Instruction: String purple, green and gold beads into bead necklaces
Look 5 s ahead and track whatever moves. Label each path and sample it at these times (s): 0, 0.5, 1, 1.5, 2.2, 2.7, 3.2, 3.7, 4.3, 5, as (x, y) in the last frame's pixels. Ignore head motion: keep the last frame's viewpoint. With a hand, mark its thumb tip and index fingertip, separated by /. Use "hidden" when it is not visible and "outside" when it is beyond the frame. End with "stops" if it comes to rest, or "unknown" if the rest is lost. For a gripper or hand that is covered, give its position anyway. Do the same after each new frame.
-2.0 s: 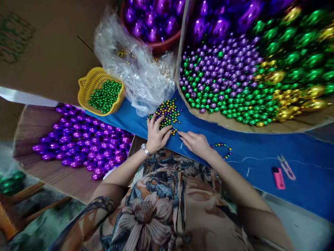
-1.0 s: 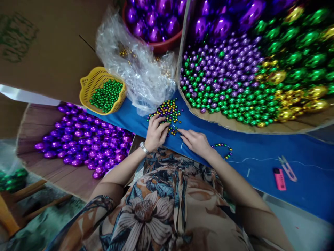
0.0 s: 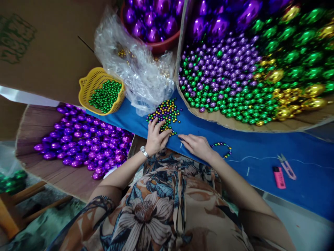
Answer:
long beading needle: (176, 135) (176, 132) (179, 129) (183, 127) (176, 132) (175, 134) (175, 132) (174, 131) (171, 139) (172, 140)
left hand: (168, 135)/(172, 130) (167, 132)/(169, 127) (169, 131)/(170, 126) (178, 127)/(180, 121) (166, 129)/(167, 125) (168, 131)/(170, 127) (168, 131)/(170, 127) (169, 132)/(170, 127) (160, 136)/(162, 133) (165, 141)/(168, 137)
right hand: (182, 141)/(178, 135) (181, 140)/(178, 134) (184, 138)/(181, 132) (187, 136)/(185, 130) (181, 140)/(179, 133) (179, 140)/(176, 133) (179, 139)/(176, 132) (177, 138)/(175, 130) (177, 147)/(174, 140) (176, 148)/(174, 140)

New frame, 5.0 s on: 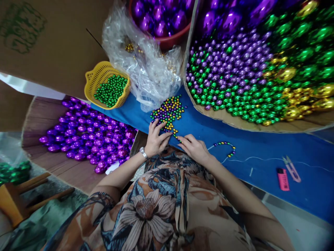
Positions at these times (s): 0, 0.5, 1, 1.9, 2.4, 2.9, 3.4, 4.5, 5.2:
long beading needle: (176, 137) (181, 128) (181, 132) (188, 132) (188, 131) (184, 127) (180, 130) (176, 127) (176, 126)
left hand: (169, 138)/(172, 134) (170, 135)/(171, 131) (175, 138)/(178, 131) (175, 133)/(179, 126) (182, 131)/(185, 125) (182, 134)/(186, 128) (168, 129)/(169, 124) (169, 125)/(171, 120) (170, 125)/(171, 120)
right hand: (180, 145)/(177, 137) (183, 135)/(181, 128) (181, 141)/(180, 130) (190, 142)/(190, 134) (191, 141)/(190, 134) (185, 136)/(184, 128) (182, 140)/(181, 132) (178, 135)/(177, 129) (179, 135)/(178, 128)

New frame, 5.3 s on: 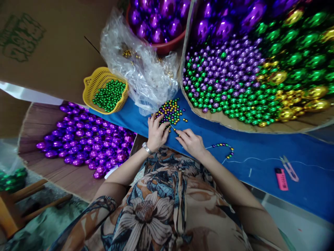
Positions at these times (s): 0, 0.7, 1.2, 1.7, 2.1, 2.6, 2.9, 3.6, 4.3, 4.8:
long beading needle: (175, 129) (176, 128) (174, 127) (176, 131) (177, 133) (174, 138) stops
left hand: (168, 128)/(169, 123) (169, 128)/(169, 124) (169, 129)/(171, 125) (170, 127)/(171, 123) (165, 127)/(167, 124) (164, 136)/(166, 133) (165, 139)/(167, 134) (164, 138)/(166, 135) (164, 138)/(167, 135) (165, 136)/(166, 132)
right hand: (177, 138)/(176, 131) (179, 138)/(177, 131) (174, 137)/(175, 128) (178, 140)/(177, 130) (179, 143)/(179, 133) (178, 148)/(176, 140) (178, 147)/(176, 139) (177, 147)/(176, 140) (193, 149)/(189, 144) (192, 147)/(186, 139)

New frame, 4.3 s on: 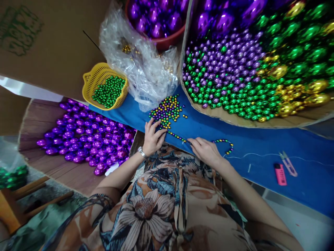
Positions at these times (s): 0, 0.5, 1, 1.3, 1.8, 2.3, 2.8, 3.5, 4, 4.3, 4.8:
left hand: (164, 134)/(166, 131) (165, 132)/(166, 129) (167, 129)/(166, 130) (173, 131)/(173, 131) (173, 131)/(172, 132) (170, 131)/(170, 131) (162, 136)/(159, 136) (165, 135)/(163, 134) (164, 136)/(163, 134) (165, 135)/(163, 136) (169, 133)/(171, 128)
right hand: (193, 145)/(189, 140) (192, 143)/(186, 135) (191, 143)/(191, 132) (174, 139)/(175, 127) (181, 137)/(183, 135) (186, 139)/(184, 132) (181, 141)/(177, 134) (181, 141)/(176, 135) (182, 139)/(178, 133) (181, 139)/(177, 133) (179, 138)/(175, 131)

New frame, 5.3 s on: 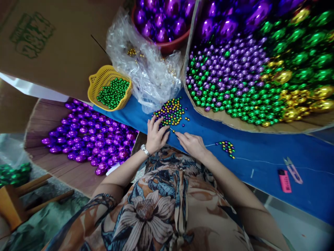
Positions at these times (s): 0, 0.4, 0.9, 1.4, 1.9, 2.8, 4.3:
long beading needle: (174, 132) (173, 133) (173, 133) (176, 132) (187, 131) (186, 130) (182, 128)
left hand: (169, 133)/(169, 127) (165, 132)/(165, 128) (165, 133)/(165, 129) (167, 134)/(168, 129) (181, 132)/(185, 125) (180, 131)/(182, 124) (177, 130)/(178, 124)
right hand: (179, 139)/(175, 133) (180, 141)/(175, 135) (179, 141)/(175, 135) (184, 141)/(179, 135) (193, 141)/(190, 134) (191, 140)/(188, 134) (186, 136)/(183, 129)

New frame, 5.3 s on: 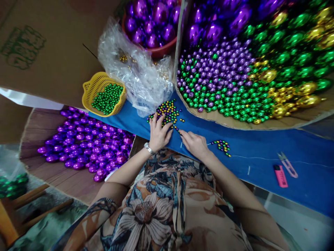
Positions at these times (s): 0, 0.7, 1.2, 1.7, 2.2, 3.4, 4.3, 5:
long beading needle: (176, 128) (168, 136) (167, 137) (167, 138) (167, 138) (168, 138) stops
left hand: (172, 130)/(172, 124) (157, 135)/(157, 131) (158, 137)/(160, 133) (158, 139)/(159, 134) (157, 139)/(159, 135) (160, 139)/(162, 135) (161, 141)/(164, 134) (163, 143)/(167, 136)
right hand: (182, 137)/(179, 131) (175, 145)/(172, 139) (173, 145)/(169, 139) (172, 145)/(169, 140) (173, 146)/(169, 140) (172, 145)/(170, 138) stops

